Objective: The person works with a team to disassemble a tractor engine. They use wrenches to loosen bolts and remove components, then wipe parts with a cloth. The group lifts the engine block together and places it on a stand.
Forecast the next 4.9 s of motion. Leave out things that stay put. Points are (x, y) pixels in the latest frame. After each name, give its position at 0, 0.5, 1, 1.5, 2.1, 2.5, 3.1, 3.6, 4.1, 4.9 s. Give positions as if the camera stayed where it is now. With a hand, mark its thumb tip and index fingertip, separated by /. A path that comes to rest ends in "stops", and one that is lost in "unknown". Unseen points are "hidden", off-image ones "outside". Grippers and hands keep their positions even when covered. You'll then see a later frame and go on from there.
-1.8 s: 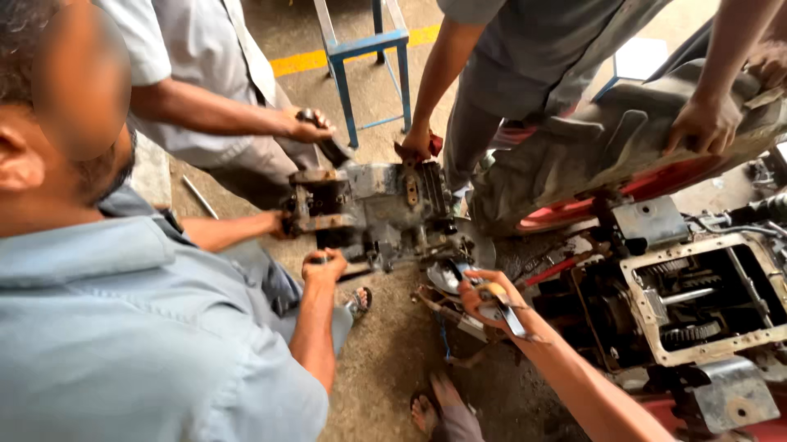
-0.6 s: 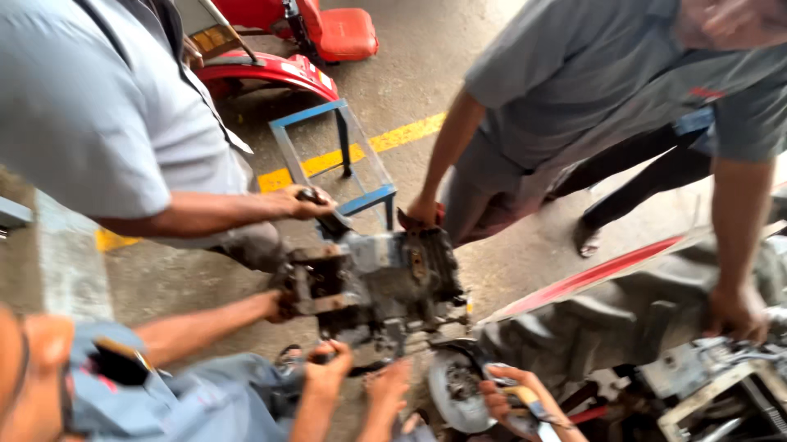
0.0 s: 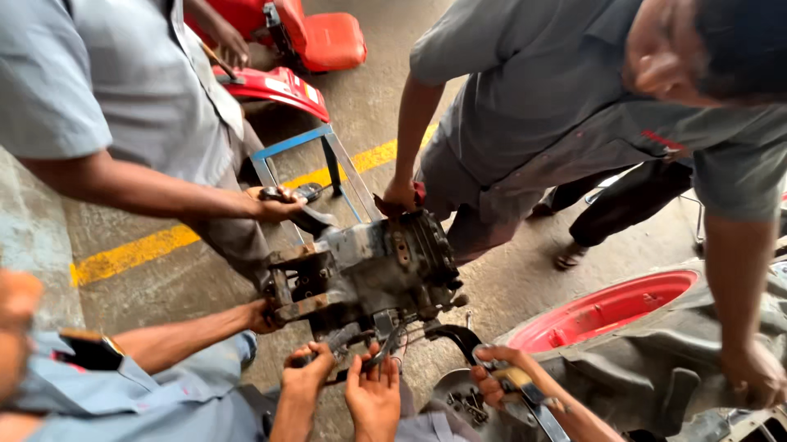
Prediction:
grey cast-metal tractor housing with levers: (371, 276) (363, 241) (377, 231) (366, 215) (355, 205) (352, 159) (373, 174) (361, 165) (382, 121) (382, 121)
light grey cloth rag: hidden hidden hidden hidden outside (436, 188) (413, 143) (415, 143) (402, 188) (413, 189)
left hand: (356, 358)/(364, 358) (357, 293)/(367, 289) (460, 236)/(450, 216) (436, 170)/(439, 163) (386, 80)/(383, 76) outside (338, 2)/(349, 17) (363, 38)/(359, 38) (394, 193)/(403, 194) (400, 176)/(406, 181)
right hand: (478, 346)/(481, 362) (444, 283)/(451, 294) (470, 225)/(464, 241) (450, 133)/(443, 156) outside (447, 179)/(436, 175) (414, 115)/(415, 132) (404, 115)/(407, 131) (407, 192)/(399, 177) (468, 143)/(461, 148)

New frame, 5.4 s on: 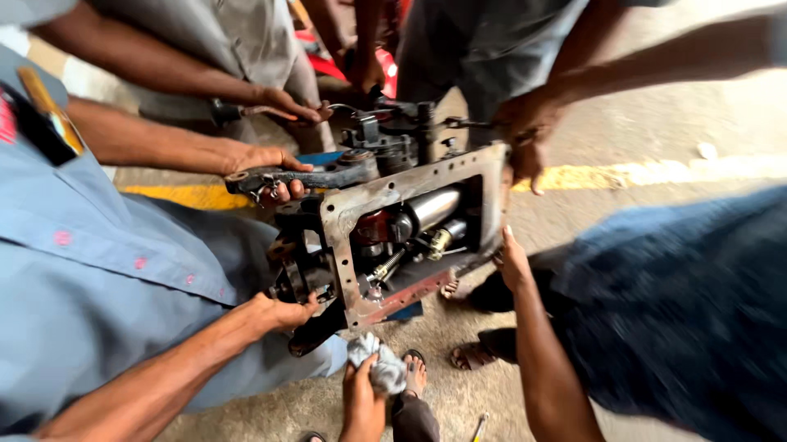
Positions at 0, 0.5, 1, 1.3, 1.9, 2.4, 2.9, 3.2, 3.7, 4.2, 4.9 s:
grey cast-metal tractor housing with levers: (400, 227) (400, 214) (387, 208) (381, 208) (381, 216) (396, 211) (396, 196) (392, 194) (391, 199) (379, 205) (353, 217)
light grey cloth rag: (379, 363) (387, 328) (349, 373) (357, 365) (361, 362) (371, 334) (362, 340) (362, 339) (358, 343) (389, 294) (352, 286)
left hand: (370, 358)/(371, 348) (374, 331)/(372, 319) (334, 371)/(339, 361) (343, 359)/(350, 352) (351, 353)/(354, 350) (363, 327)/(367, 324) (351, 332)/(357, 326) (350, 330)/(356, 324) (346, 334)/(353, 328) (374, 287)/(374, 284) (329, 277)/(332, 278)
right hand: (509, 226)/(500, 231) (503, 208)/(495, 213) (493, 205)/(488, 215) (485, 200)/(483, 212) (484, 217)/(479, 228) (494, 206)/(494, 216) (493, 199)/(494, 208) (484, 193)/(484, 208) (474, 204)/(480, 216) (469, 193)/(467, 204) (434, 206)/(430, 214)

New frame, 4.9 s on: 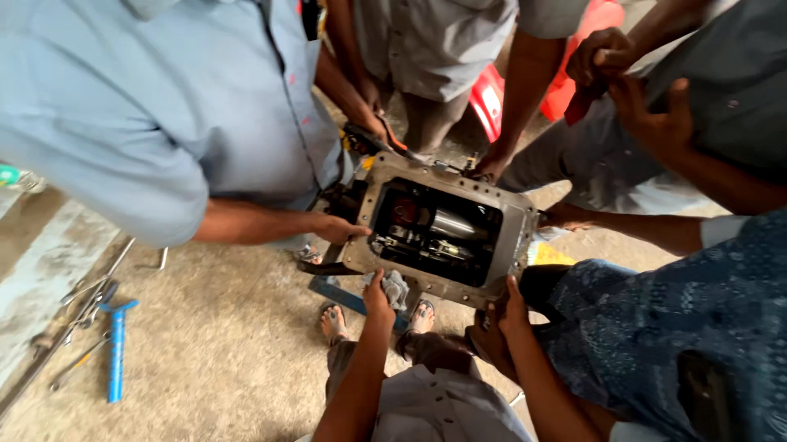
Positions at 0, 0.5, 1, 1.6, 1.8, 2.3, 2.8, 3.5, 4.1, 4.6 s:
grey cast-metal tractor housing with levers: (437, 233) (421, 210) (450, 144) (473, 81) (471, 70) (489, 25) (471, 51) stops
light grey cloth rag: (393, 290) (388, 269) (395, 233) (411, 208) (409, 198) (406, 174) (434, 164) (415, 168) (411, 191) (437, 199)
left hand: (381, 269)/(380, 272) (378, 251)/(379, 258) (385, 215)/(385, 228) (399, 190)/(400, 199) (401, 175)/(404, 181) (407, 154)/(411, 161) (437, 142)/(439, 152) (412, 172)/(423, 173) (409, 190)/(419, 196) (443, 198)/(448, 196)
right hand: (514, 271)/(504, 275) (507, 275)/(491, 278) (517, 251)/(496, 255) (525, 217)/(512, 222) (523, 205)/(511, 213) (526, 150)/(541, 159) (485, 162)/(468, 164) (417, 177)/(425, 170) (415, 209)/(427, 199) (445, 218)/(449, 206)

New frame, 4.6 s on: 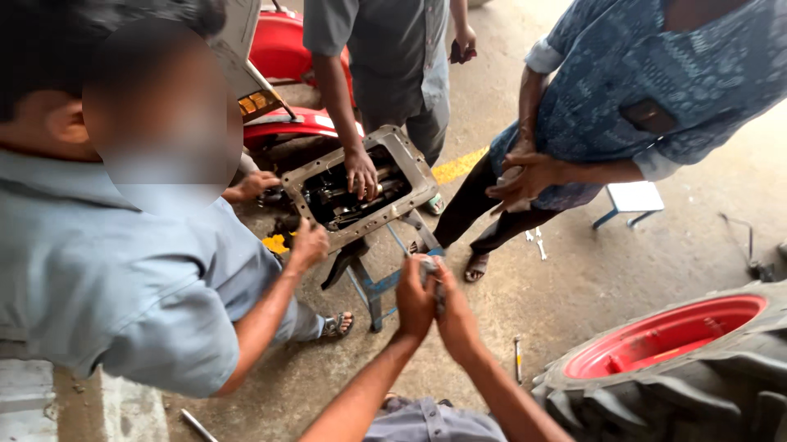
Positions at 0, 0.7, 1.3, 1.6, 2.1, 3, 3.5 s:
light grey cloth rag: (429, 274) (416, 301) (423, 319) (505, 344) (416, 280) (450, 352) (394, 311)
left hand: (433, 269)/(431, 263) (424, 258)/(416, 228) (456, 297)/(448, 272) (504, 341)/(509, 313) (418, 291)/(423, 257) (441, 373)/(466, 340) (409, 326)/(419, 285)
right hand: (454, 277)/(434, 265) (440, 305)/(429, 273) (436, 325)/(432, 295) (527, 301)/(516, 263) (403, 340)/(418, 294) (493, 334)/(502, 290) (405, 339)/(432, 299)

